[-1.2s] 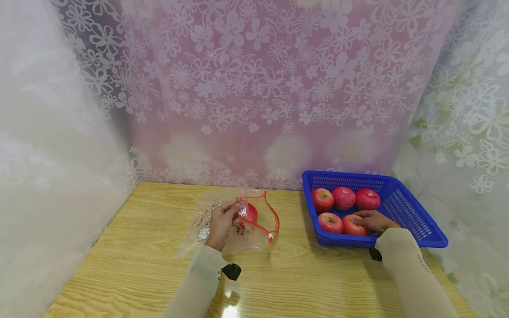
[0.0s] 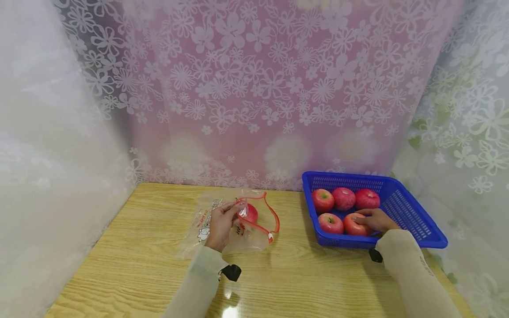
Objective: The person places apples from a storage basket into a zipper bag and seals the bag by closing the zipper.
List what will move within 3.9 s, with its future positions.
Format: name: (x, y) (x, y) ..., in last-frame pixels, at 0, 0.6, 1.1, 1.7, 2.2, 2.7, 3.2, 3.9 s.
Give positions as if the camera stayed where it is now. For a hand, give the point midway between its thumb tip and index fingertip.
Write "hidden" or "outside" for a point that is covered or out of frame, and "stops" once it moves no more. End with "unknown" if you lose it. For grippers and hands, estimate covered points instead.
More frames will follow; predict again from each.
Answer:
orange-red apple: (356, 224) (357, 224) (358, 221) (358, 218) (359, 217) (360, 215) (357, 211) (352, 209)
right hand: (358, 215) (361, 213) (361, 210) (363, 206) (365, 205) (367, 202) (366, 199) (359, 196)

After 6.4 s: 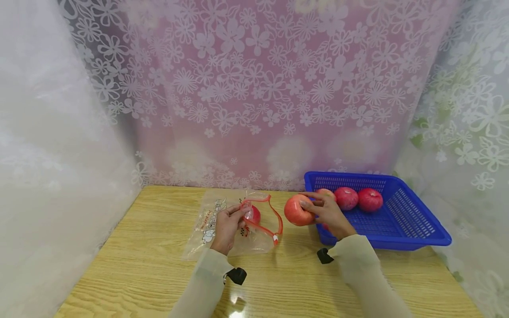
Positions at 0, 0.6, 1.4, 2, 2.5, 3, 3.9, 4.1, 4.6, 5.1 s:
orange-red apple: (300, 210) (287, 213) (274, 217) (268, 220) (266, 222) (248, 229) stops
right hand: (306, 197) (293, 200) (280, 205) (273, 209) (270, 212) (280, 212) (287, 216) (285, 219) (282, 224) (282, 228)

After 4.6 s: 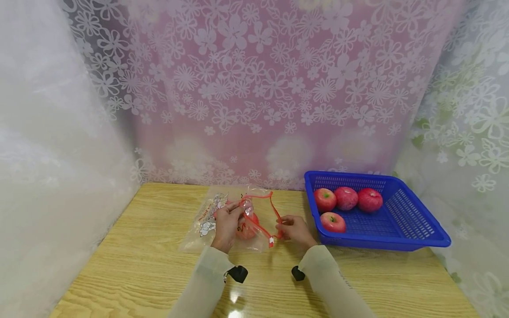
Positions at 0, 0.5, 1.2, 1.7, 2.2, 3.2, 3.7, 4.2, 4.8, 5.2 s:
clear zipper bag with red zip: (239, 220) (238, 220) (240, 219) (240, 214) (239, 211) (243, 210) (244, 210) stops
orange-red apple: (247, 228) (247, 228) (246, 228) (243, 225) (232, 224) (223, 236) stops
deep red apple: (235, 208) (235, 208) (234, 209) (233, 210) (228, 214) stops
left hand: (251, 202) (251, 202) (247, 201) (237, 194) (230, 188) (234, 188) (235, 189) (236, 189) (239, 190) (240, 191)
right hand: (282, 223) (282, 227) (284, 220) (281, 209) (280, 197) (284, 196) (285, 196) (285, 197) (285, 197) (290, 193)

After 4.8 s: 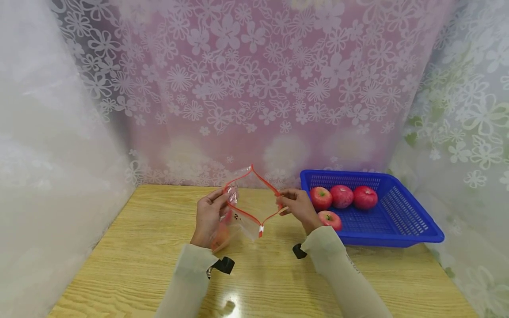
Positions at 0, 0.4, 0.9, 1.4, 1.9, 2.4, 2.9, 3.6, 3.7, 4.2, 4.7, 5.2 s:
right hand: (281, 196) (285, 192) (297, 186) (311, 186) (321, 186) (327, 188) (333, 191) (334, 203) (334, 204) (330, 212) stops

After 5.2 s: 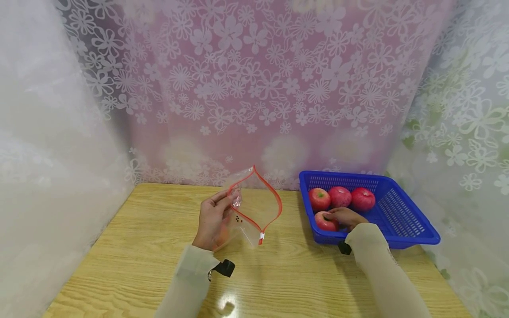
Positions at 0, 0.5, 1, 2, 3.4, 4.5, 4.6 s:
red apple with yellowish top: (327, 222) (327, 222) (327, 220) (326, 216) (326, 209) (323, 201) (322, 200)
right hand: (329, 216) (330, 216) (332, 214) (330, 207) (335, 198) (332, 188) (330, 187)

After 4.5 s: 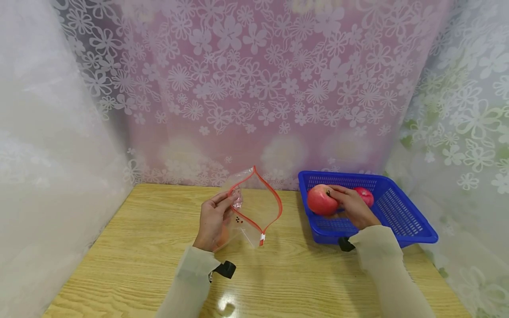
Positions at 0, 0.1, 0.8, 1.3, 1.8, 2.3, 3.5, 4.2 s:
red apple with yellowish top: (323, 201) (321, 200) (302, 198) (288, 199) (281, 199) (275, 198) (261, 196) (234, 228)
left hand: (241, 193) (241, 193) (241, 192) (241, 192) (241, 192) (241, 190) (237, 189) (230, 189)
right hand: (331, 188) (329, 187) (308, 185) (295, 185) (286, 185) (280, 184) (263, 183) (261, 180)

